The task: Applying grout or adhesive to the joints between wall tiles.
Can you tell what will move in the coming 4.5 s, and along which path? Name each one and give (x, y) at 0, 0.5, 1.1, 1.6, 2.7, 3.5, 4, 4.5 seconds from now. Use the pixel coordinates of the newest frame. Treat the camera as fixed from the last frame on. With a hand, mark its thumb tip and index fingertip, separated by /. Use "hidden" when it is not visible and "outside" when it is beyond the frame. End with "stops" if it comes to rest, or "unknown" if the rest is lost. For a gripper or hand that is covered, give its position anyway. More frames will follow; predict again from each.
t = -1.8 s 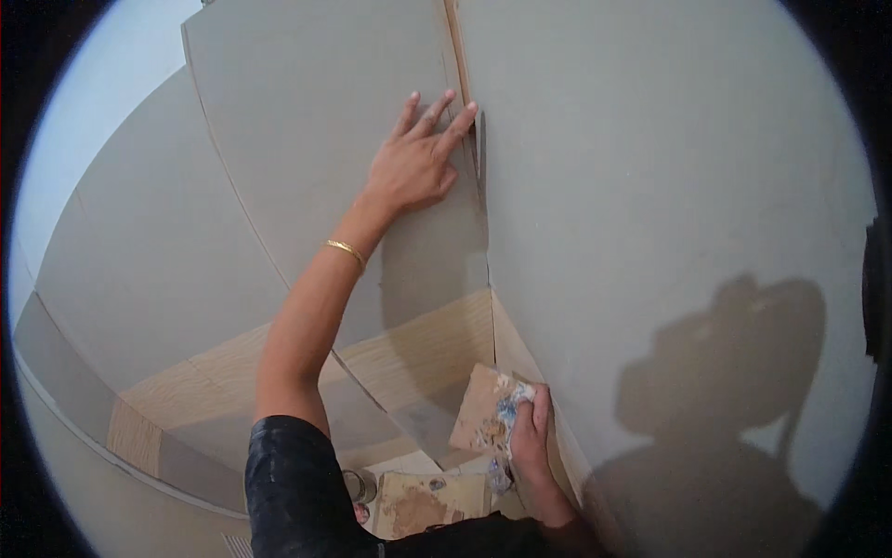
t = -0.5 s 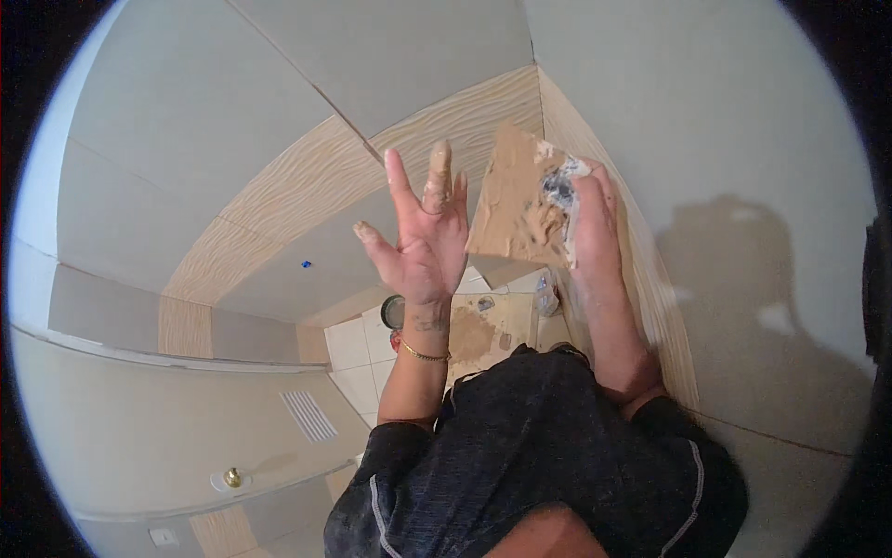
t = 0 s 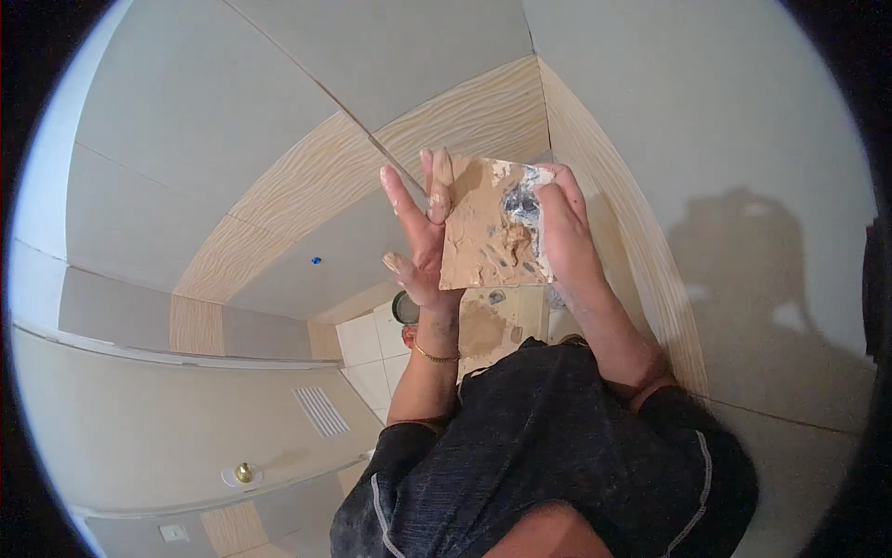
grout-covered putty scraper: (495, 223) (495, 228) (500, 220) (511, 208) (537, 225) (535, 221) (540, 212) (529, 202)
left hand: (374, 256)/(389, 166) (427, 315)/(382, 212) (398, 271)/(351, 185) (444, 253)/(431, 186) outside outside (499, 55)/(512, 13) (448, 201)/(429, 157)
right hand: (542, 186)/(524, 175) (542, 184)/(520, 176) (546, 182)/(530, 171) (547, 180)/(536, 173) (568, 207)/(563, 207) (566, 204)/(560, 205) (569, 191)/(560, 192) (564, 167)/(550, 170)

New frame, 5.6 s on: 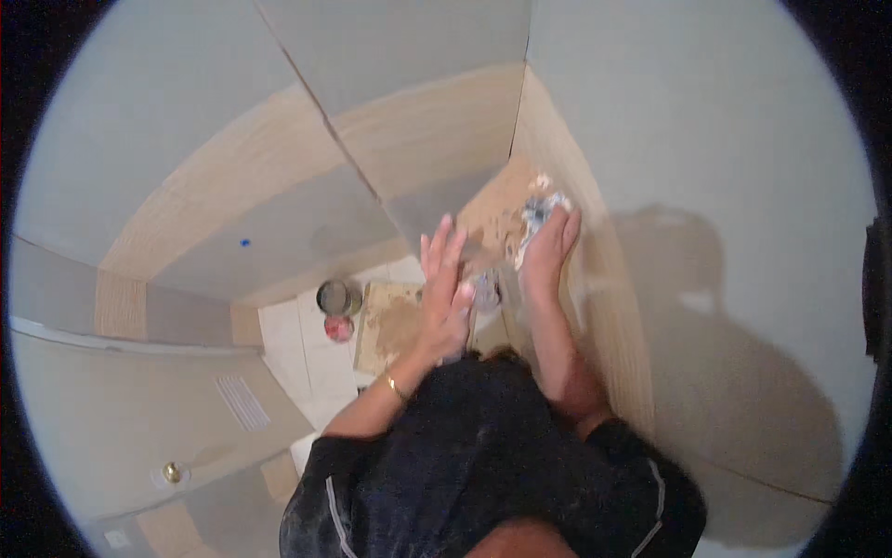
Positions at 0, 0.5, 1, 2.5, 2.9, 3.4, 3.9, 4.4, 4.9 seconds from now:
grout-covered putty scraper: (510, 213) (504, 223) (508, 226) (512, 204) (513, 207) (502, 234) (506, 265) stops
left hand: (469, 284)/(455, 225) outside (510, 27)/outside (485, 270)/(513, 236) (483, 272)/(479, 208) (505, 91)/(506, 39) (505, 54)/(514, 12) (504, 48)/(519, 4) (500, 78)/(515, 40)
right hand: (559, 206)/(564, 205) (545, 213)/(550, 210) (548, 218)/(539, 217) (561, 195)/(550, 194) (552, 199)/(546, 203) (543, 220)/(534, 218) (538, 249)/(536, 252) stops

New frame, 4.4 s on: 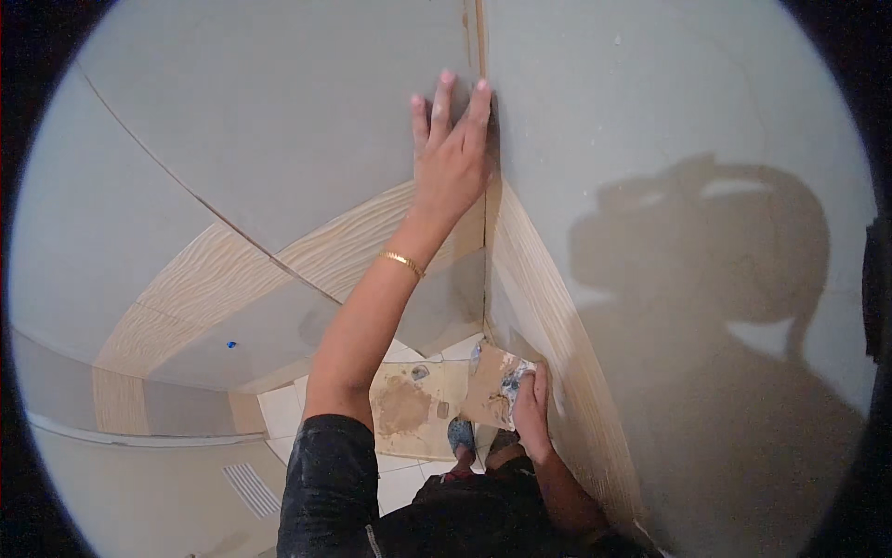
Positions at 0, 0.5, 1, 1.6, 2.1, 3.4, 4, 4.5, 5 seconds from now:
grout-covered putty scraper: (496, 388) (496, 388) (499, 371) (493, 384) (496, 367) (493, 373) (497, 378) (494, 365) (485, 363)
left hand: (470, 147)/(483, 89) (469, 183)/(483, 134) (441, 404)/(431, 360) (467, 441)/(477, 422) (467, 435)/(483, 399) (477, 132)/(481, 76) (460, 225)/(437, 188) (414, 347)/(432, 302) (364, 407)/(371, 340)
right hand: (525, 372)/(530, 362) (525, 371)/(526, 364) (545, 357)/(533, 342) (541, 365)/(531, 355) (534, 353)/(527, 344) (525, 359)/(522, 354) (530, 362)/(529, 357) (533, 344)/(515, 340) (526, 337)/(508, 328)

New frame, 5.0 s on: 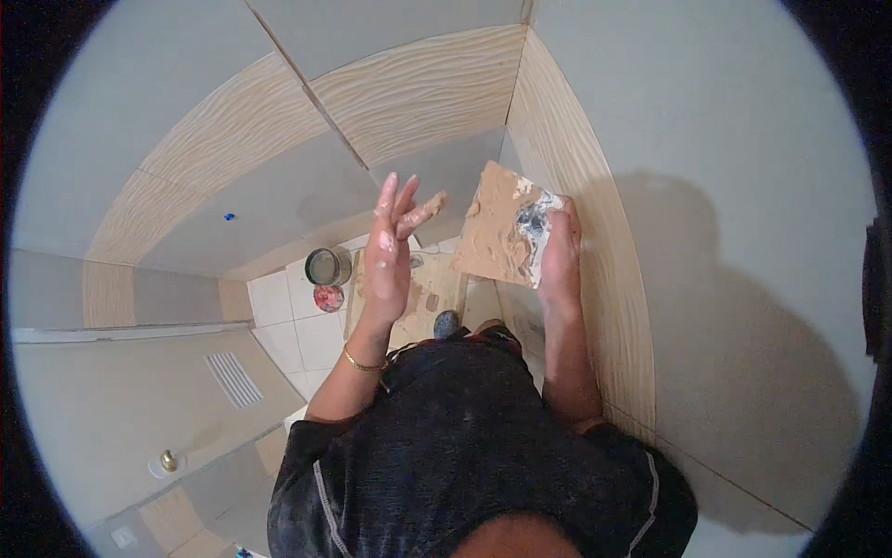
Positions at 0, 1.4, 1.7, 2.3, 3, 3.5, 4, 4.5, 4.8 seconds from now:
grout-covered putty scraper: (507, 227) (519, 313) (525, 305) (523, 307) (518, 316) (517, 317) (517, 317) (517, 253) (519, 246)
left hand: (387, 237)/(399, 179) (485, 135)/(496, 128) (483, 132)/(496, 123) (498, 115)/(490, 108) (524, 65)/(533, 33) (522, 66)/(524, 31) (511, 100)/(516, 65) (470, 237)/(495, 206) (453, 253)/(486, 226)
right hand: (552, 209)/(536, 198) (548, 292)/(535, 295) (545, 287)/(532, 290) (548, 293)/(536, 294) (545, 292)/(534, 294) (541, 294)/(530, 296) (542, 293)/(532, 295) (566, 239)/(544, 232) (567, 231)/(547, 223)

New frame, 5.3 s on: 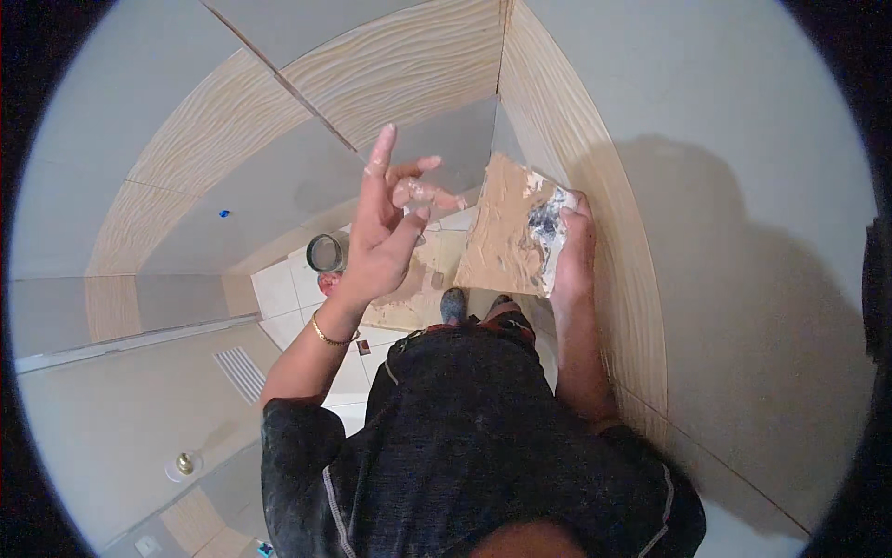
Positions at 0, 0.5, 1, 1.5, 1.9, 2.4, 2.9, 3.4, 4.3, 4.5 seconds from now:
grout-covered putty scraper: (513, 230) (513, 234) (515, 231) (514, 233) (514, 237) (513, 234) (514, 232) (517, 268) (521, 273) (520, 261)
left hand: (426, 215)/(395, 134) (430, 218)/(430, 132) (430, 221)/(391, 121) (430, 237)/(394, 145) (430, 213)/(400, 134) (432, 241)/(443, 178) (418, 187)/(409, 118) (503, 72)/(493, 27) (507, 70)/(510, 23) (482, 124)/(487, 77)
right hand: (565, 207)/(550, 192) (559, 209)/(546, 192) (562, 205)/(544, 192) (561, 206)/(541, 192) (558, 205)/(540, 193) (560, 206)/(542, 194) (558, 215)/(545, 202) (548, 253)/(538, 247) (548, 255)/(540, 248) (550, 245)/(541, 240)

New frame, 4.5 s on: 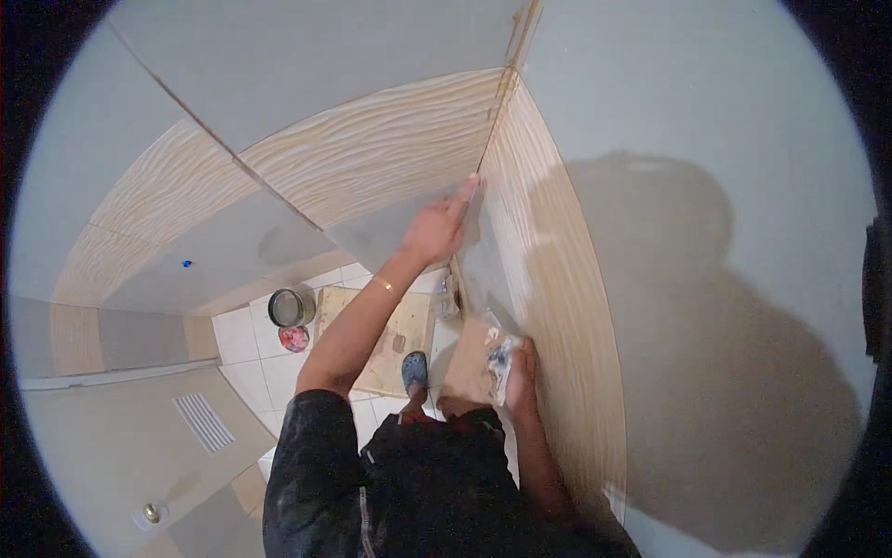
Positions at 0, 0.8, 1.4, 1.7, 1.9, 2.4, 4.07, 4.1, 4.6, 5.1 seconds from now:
grout-covered putty scraper: (481, 361) (477, 329) (473, 328) (476, 367) (475, 391) (481, 398) (482, 398) (482, 396) (460, 336) (464, 329)
left hand: (454, 219)/(466, 169) (460, 397)/(476, 366) (434, 314)/(440, 263) (477, 191)/(485, 144) (490, 180)/(495, 136) (473, 190)/(480, 147) (468, 211)/(464, 165) (469, 212)/(458, 166) (347, 334)/(390, 266) (427, 388)/(424, 325)
right hand: (513, 348)/(504, 339) (527, 313)/(510, 300) (515, 314)/(499, 305) (507, 353)/(498, 346) (505, 377)/(500, 365) (503, 396)/(507, 381) (508, 384)/(503, 377) (509, 382)/(503, 376) (510, 321)/(497, 311) (507, 319)/(494, 305)

